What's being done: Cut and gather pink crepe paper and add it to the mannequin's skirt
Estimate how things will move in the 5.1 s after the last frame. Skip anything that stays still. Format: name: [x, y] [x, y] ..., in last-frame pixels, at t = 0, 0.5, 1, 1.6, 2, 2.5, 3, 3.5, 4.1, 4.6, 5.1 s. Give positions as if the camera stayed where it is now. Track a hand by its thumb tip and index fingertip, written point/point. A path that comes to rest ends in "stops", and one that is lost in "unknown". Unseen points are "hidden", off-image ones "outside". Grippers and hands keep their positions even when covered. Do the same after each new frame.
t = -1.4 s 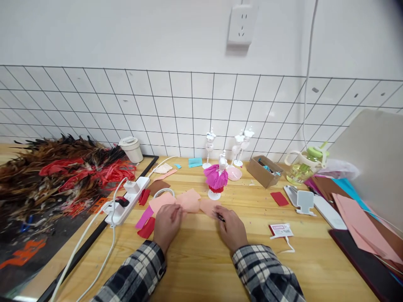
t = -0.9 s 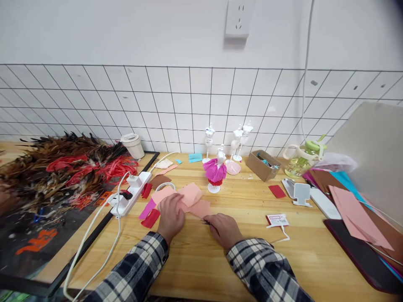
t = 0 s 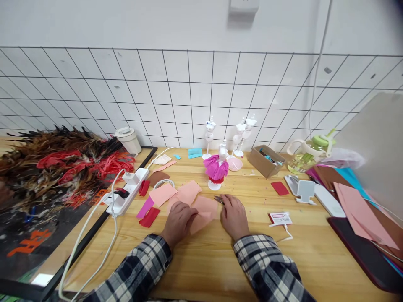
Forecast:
black-handled thread snips: [220, 200] [227, 202] stops
pink crepe paper rectangle: [198, 221] [172, 193] [204, 218] [211, 221] [211, 220] [208, 221] [211, 220] [212, 221] stops
left hand: [194, 214]/[197, 214] [169, 194]/[165, 190] [205, 216]/[207, 205] [208, 232]/[208, 230] [208, 226]/[206, 228] [203, 237]/[209, 237] [206, 227]/[208, 229] [208, 228]/[209, 225] [206, 220]/[209, 218] [211, 229]/[213, 231] [213, 230]/[213, 226]
right hand: [225, 208]/[221, 195] [196, 219]/[191, 208] [213, 239]/[202, 238] [215, 231]/[212, 231] [218, 227]/[214, 224] [218, 227]/[213, 220] [220, 225]/[217, 219] [216, 226]/[214, 227] [222, 227]/[216, 218] [224, 226]/[219, 217] [217, 229]/[219, 229]

